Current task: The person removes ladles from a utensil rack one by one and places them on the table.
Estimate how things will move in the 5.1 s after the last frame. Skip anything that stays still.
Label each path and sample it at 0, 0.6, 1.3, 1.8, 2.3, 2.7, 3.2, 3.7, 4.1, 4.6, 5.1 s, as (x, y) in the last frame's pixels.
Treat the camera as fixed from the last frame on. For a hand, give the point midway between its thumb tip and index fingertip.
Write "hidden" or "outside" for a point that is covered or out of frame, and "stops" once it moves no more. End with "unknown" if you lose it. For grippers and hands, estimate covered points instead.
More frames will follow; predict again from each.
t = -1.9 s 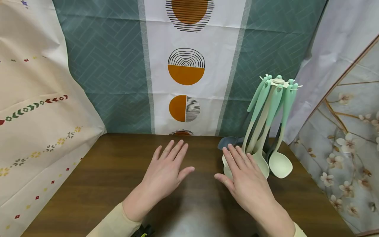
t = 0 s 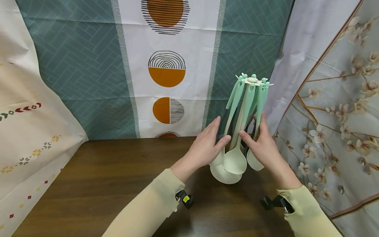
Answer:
cream rotating utensil rack: (239, 128) (239, 128) (233, 126) (224, 128) (220, 127) stops
cream ladle with mint handle: (227, 128) (224, 126) (218, 124) (211, 125) (206, 124) (205, 127) (203, 126) (202, 125) (202, 125) (200, 125) (199, 125)
cream ladle with mint handle: (241, 133) (235, 132) (229, 130) (221, 132) (218, 133) stops
cream ladle with mint handle: (256, 131) (250, 130) (240, 128) (232, 130) stops
left hand: (223, 127) (224, 128) (217, 127) (211, 126) (206, 131) (203, 137) (202, 138) (200, 138) (200, 139) (197, 138) (195, 138)
right hand: (250, 119) (242, 117) (233, 114) (227, 117) (224, 119) (232, 121) (233, 129) (232, 131) stops

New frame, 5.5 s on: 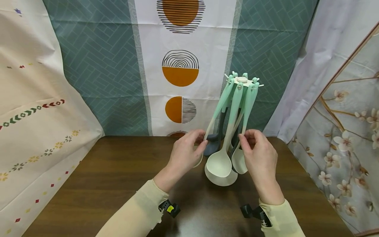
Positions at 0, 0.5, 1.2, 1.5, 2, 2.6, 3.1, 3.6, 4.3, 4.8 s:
cream ladle with mint handle: (210, 126) (210, 125) (209, 125) (207, 125) (197, 128) (182, 134) (169, 140) (155, 143) (141, 147) (129, 151)
left hand: (206, 140) (206, 140) (205, 140) (204, 139) (194, 141) (179, 147) (166, 151) (152, 153) (137, 157) (124, 160)

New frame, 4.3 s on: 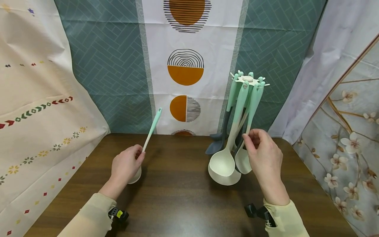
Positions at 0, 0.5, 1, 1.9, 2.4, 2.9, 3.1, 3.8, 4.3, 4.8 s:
cream ladle with mint handle: (146, 145) (134, 148) (123, 152) (106, 158) (100, 162) (97, 165) (96, 166) stops
left hand: (141, 155) (129, 157) (118, 159) (102, 165) (95, 169) (91, 171) (90, 172) (89, 174) (88, 174) (91, 170)

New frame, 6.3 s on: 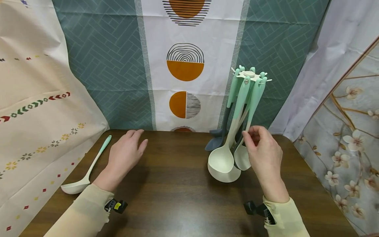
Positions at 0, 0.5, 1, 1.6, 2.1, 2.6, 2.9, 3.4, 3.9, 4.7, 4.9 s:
left hand: (141, 136) (155, 136) (176, 136) (198, 139) (213, 138) (224, 138) (226, 138) (229, 139) stops

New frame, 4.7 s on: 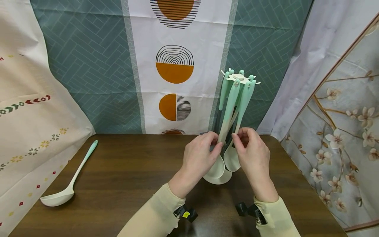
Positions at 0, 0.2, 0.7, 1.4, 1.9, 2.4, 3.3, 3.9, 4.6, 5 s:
cream ladle with mint handle: (223, 133) (223, 133) (223, 133) (222, 132) (222, 132) (221, 133) (216, 133) (208, 133) (187, 133) (178, 134)
cream ladle with mint handle: (237, 129) (238, 129) (238, 130) (238, 129) (239, 130) (240, 130) (240, 131) (238, 132) (233, 133) (226, 132)
left hand: (219, 143) (219, 144) (220, 144) (218, 144) (218, 144) (217, 144) (213, 145) (205, 146) (183, 146) (175, 146)

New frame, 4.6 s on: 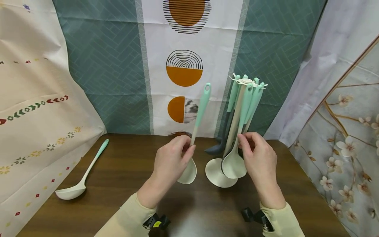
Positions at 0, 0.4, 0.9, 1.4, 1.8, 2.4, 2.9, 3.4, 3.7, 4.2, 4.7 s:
cream ladle with mint handle: (194, 135) (186, 135) (178, 135) (174, 136) (172, 138) (164, 139) (157, 140) (153, 140) (151, 140) (145, 143) (137, 147)
left hand: (190, 147) (182, 147) (174, 147) (171, 148) (169, 149) (161, 150) (154, 150) (150, 150) (148, 150) (142, 151) (134, 154)
right hand: (239, 137) (247, 133) (248, 129) (245, 127) (246, 129) (246, 132) (246, 133) (244, 135) stops

